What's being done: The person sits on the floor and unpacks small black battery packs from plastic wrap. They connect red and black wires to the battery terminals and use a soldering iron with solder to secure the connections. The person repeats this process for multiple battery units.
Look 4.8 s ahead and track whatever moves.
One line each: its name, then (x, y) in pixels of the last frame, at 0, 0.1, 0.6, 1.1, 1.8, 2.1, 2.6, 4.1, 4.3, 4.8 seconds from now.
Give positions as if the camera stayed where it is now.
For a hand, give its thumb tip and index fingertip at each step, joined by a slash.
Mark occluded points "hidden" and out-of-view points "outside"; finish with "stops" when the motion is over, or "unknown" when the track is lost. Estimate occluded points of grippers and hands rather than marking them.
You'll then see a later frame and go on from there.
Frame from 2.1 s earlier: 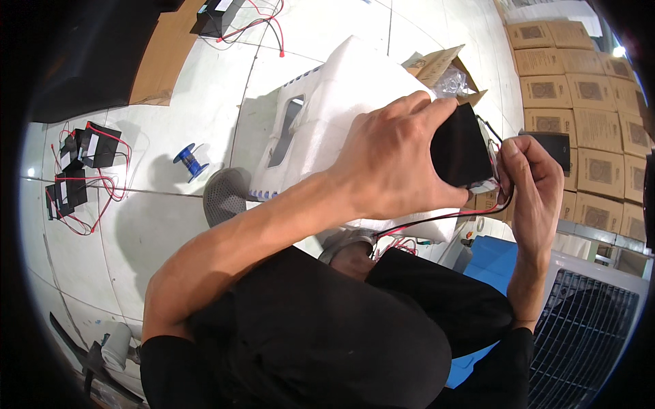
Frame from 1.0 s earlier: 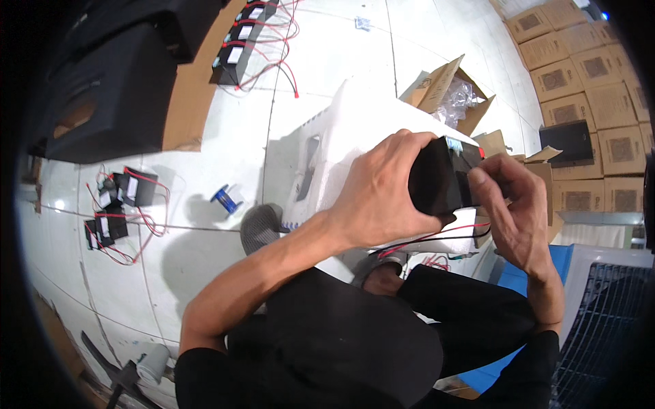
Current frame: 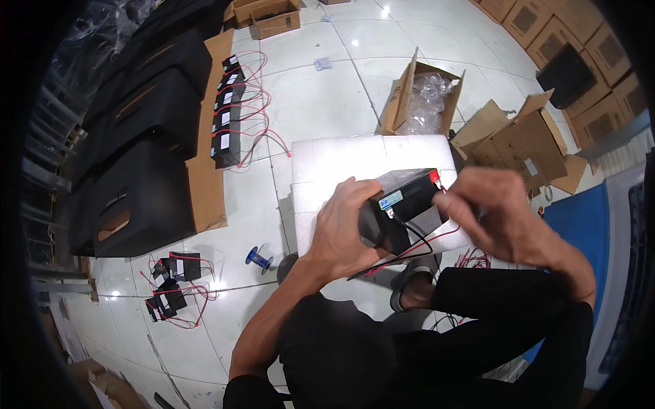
black battery pack with white label: (403, 210) (409, 212) (406, 205) (400, 202) (388, 185) (386, 187) (387, 187) (387, 185) (387, 186) (398, 199)
red and black wire lead: (428, 243) (425, 247) (429, 252) (424, 250) (415, 223) (446, 208) (465, 202) (506, 176) (509, 199) (510, 243)
left hand: (390, 238)/(376, 186) (391, 239)/(376, 188) (392, 237)/(368, 180) (389, 231)/(362, 174) (390, 211)/(345, 166) (395, 219)/(353, 156) (393, 222)/(354, 150) (392, 216)/(355, 166) (392, 217)/(355, 166) (390, 227)/(370, 167)
right hand: (440, 210)/(459, 211) (461, 188)/(476, 189) (445, 198)/(453, 203) (440, 196)/(448, 205) (409, 230)/(410, 236) (428, 202)/(431, 217) (442, 192)/(455, 206) (527, 180)/(538, 181) (528, 214)/(545, 192) (533, 265)/(546, 260)

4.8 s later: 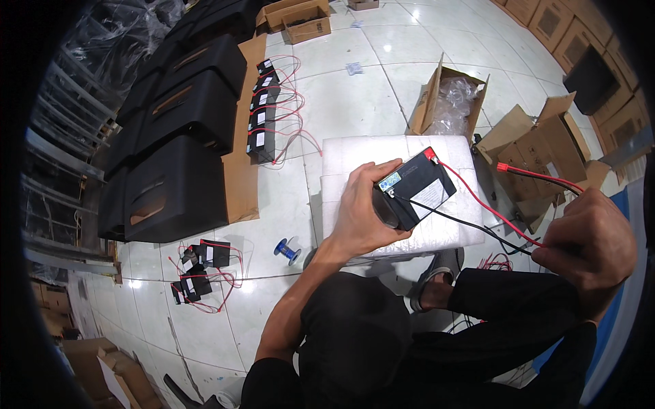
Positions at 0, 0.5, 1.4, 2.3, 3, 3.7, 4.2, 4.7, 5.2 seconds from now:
black battery pack with white label: (414, 190) (413, 189) (325, 157) (257, 173) (260, 168) stops
red and black wire lead: (522, 239) (521, 240) (474, 71) (304, 139) (296, 142) stops
left hand: (410, 221)/(393, 163) (409, 220)/(390, 164) (368, 177)/(312, 148) (277, 175)/(252, 179) (275, 227)/(273, 222) unknown
right hand: (541, 260)/(555, 255) (538, 259)/(557, 258) (490, 82)/(506, 95) (313, 131)/(316, 128) (401, 186)/(392, 165) (401, 197)/(391, 168) (400, 199)/(391, 170) (398, 198)/(390, 174) (399, 194)/(391, 168)

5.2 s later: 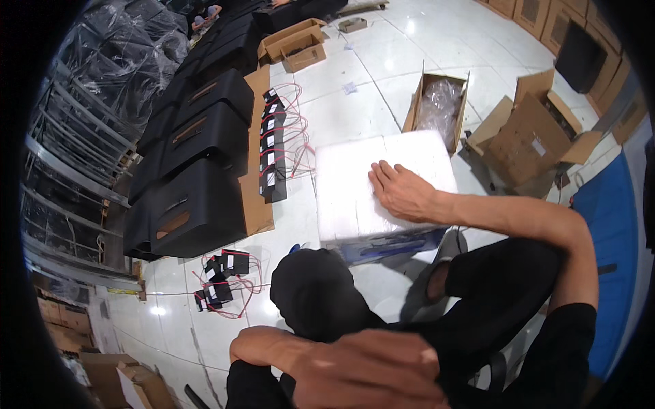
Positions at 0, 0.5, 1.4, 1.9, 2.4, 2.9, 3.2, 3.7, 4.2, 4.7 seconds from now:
black battery pack with white label: hidden hidden hidden hidden hidden hidden hidden hidden (567, 132) (557, 116)
left hand: outside outside outside outside (466, 326)/(473, 321) (342, 163)/(333, 170) (377, 179)/(376, 158) (421, 207)/(427, 189) (420, 218)/(423, 200) (414, 223)/(420, 202)
right hand: (388, 188)/(378, 166) (385, 188)/(380, 165) (384, 188)/(380, 164) (384, 187)/(381, 165) (387, 189)/(380, 169) (385, 199)/(389, 193) (428, 162)/(431, 159) (564, 131)/(564, 130) (570, 110)/(574, 111) (562, 135)/(572, 119)

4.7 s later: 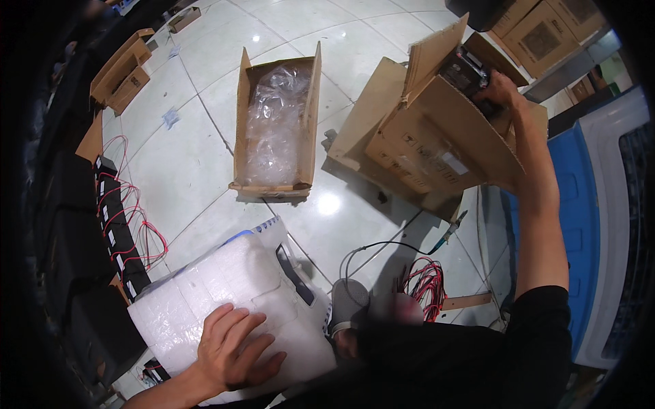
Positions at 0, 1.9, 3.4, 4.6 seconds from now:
black battery pack with white label: (468, 75) (242, 333) (217, 344) (233, 346)
clear plastic battery wrap: (466, 78) (233, 342) (201, 359) (196, 324)
left hand: (272, 355)/(266, 341) (259, 354)/(197, 311) (244, 359)/(189, 313) (189, 338)/(180, 326)
right hand: (478, 100)/(491, 76) (293, 365)/(200, 305) (231, 389)/(175, 348) (252, 389)/(227, 317)

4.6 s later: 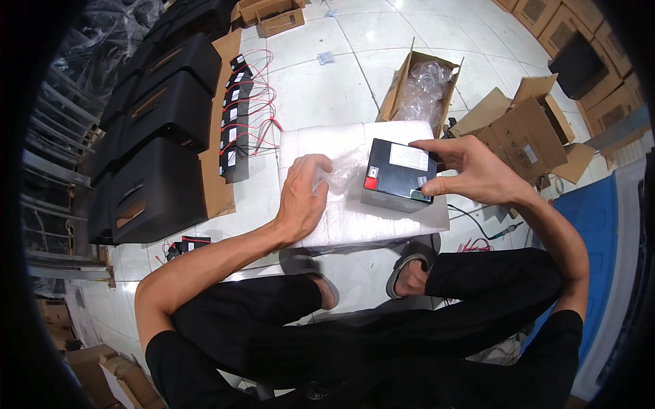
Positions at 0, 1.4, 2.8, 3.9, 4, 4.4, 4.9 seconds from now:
right hand: (422, 191)/(411, 151) (368, 173)/(382, 142) (382, 129)/(381, 143) (431, 105)/(417, 114) (430, 108)/(417, 115) (426, 110)/(417, 111) (432, 92)/(425, 110)

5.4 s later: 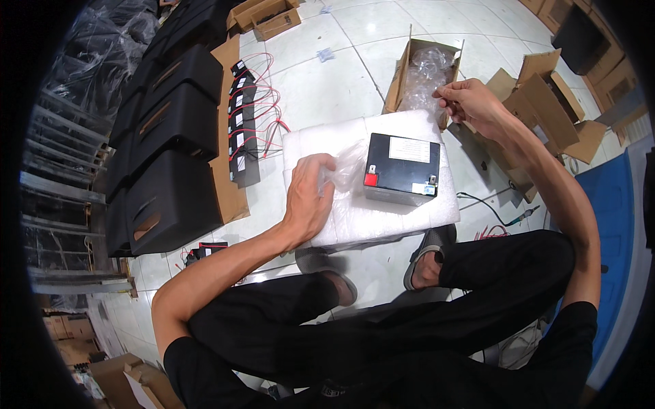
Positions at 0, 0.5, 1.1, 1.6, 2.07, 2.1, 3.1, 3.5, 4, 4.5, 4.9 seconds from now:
clear plastic battery wrap: (345, 167) (345, 169) (344, 169) (344, 168) (343, 166) (343, 167) (323, 119) (324, 51) (424, 100) (418, 89) (418, 89)
left hand: (325, 186)/(330, 167) (327, 186)/(331, 167) (326, 184)/(329, 164) (324, 187)/(327, 168) (322, 187)/(325, 168) (322, 187)/(325, 168) (331, 129)/(331, 108) (324, 98)/(302, 71) (338, 161)/(328, 133) (343, 149)/(332, 127) (333, 139)/(322, 125)
right hand: (438, 89)/(435, 99) (438, 92)/(433, 99) (437, 97)/(432, 102) (471, 47)/(464, 51) outside (491, 1)/outside (358, 104)/(352, 81) (348, 57)/(348, 45) (425, 103)/(426, 102) (426, 70)/(425, 67) (482, 127)/(471, 117)

